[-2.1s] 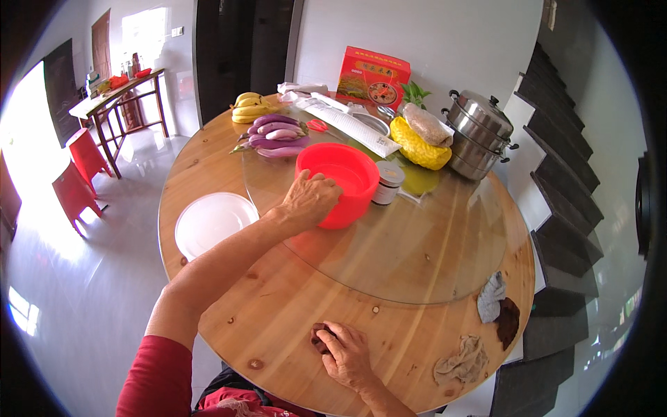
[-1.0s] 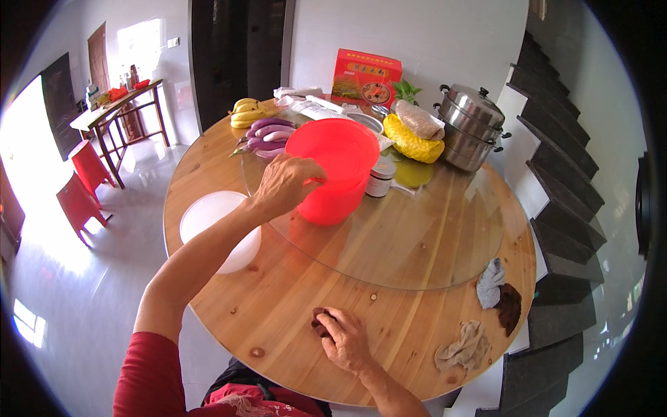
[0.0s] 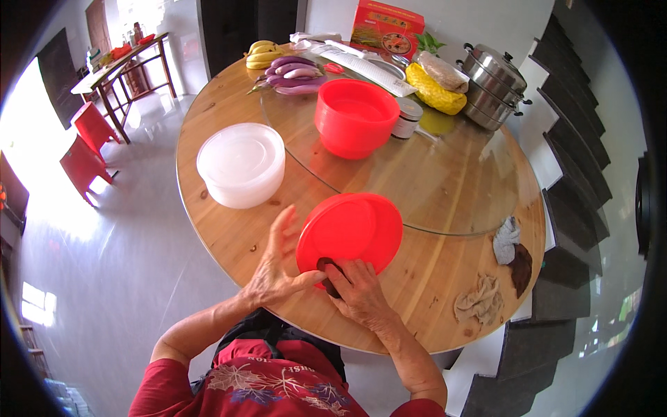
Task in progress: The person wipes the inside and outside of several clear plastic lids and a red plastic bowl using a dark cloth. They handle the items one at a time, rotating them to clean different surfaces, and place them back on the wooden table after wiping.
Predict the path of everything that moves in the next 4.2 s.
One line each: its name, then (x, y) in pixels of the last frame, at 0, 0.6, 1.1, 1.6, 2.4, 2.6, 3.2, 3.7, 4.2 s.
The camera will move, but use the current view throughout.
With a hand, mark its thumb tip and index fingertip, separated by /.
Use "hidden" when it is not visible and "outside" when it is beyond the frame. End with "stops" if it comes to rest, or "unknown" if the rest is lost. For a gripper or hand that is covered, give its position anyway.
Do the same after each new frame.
red plastic bowl: (349, 240) (341, 242) (340, 241) (341, 239) (341, 239) (338, 239) (341, 243) (340, 218) (325, 241)
dark brown wiping cloth: (328, 276) (339, 267) (335, 212) (316, 248) (312, 237) (316, 223) (312, 272) (330, 256) (306, 272)
left hand: (324, 273)/(299, 213) (296, 238)/(298, 215) (298, 231)/(303, 215) (296, 228)/(303, 211) (299, 227)/(306, 213) (299, 228)/(303, 213) (297, 236)/(300, 212) (308, 230)/(287, 184) (291, 242)/(289, 209)
right hand: (330, 292)/(329, 265) (341, 278)/(335, 263) (337, 226)/(336, 204) (328, 256)/(321, 239) (315, 248)/(308, 232) (325, 230)/(325, 220) (322, 291)/(314, 266) (334, 269)/(333, 251) (321, 280)/(315, 265)

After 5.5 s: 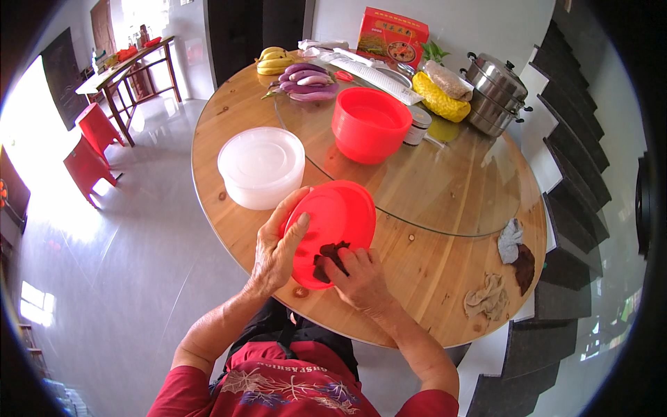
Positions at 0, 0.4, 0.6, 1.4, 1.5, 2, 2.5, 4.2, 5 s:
red plastic bowl: (330, 231) (337, 216) (339, 231) (344, 242) (344, 243) (341, 244) (352, 261) (342, 250) (335, 254)
dark brown wiping cloth: (329, 261) (317, 255) (318, 271) (308, 265) (309, 263) (338, 261) (312, 235) (352, 250) (342, 224)
left hand: (311, 216)/(304, 188) (325, 246)/(287, 199) (309, 239)/(293, 203) (300, 234)/(304, 211) (302, 235)/(310, 216) (306, 242)/(304, 213) (311, 252)/(314, 232) (318, 256)/(310, 215) (289, 244)/(301, 223)
right hand: (332, 276)/(329, 262) (319, 274)/(320, 257) (325, 286)/(323, 266) (313, 269)/(305, 251) (315, 256)/(308, 237) (348, 271)/(349, 264) (321, 241)/(308, 220) (356, 247)/(360, 219) (332, 230)/(346, 204)

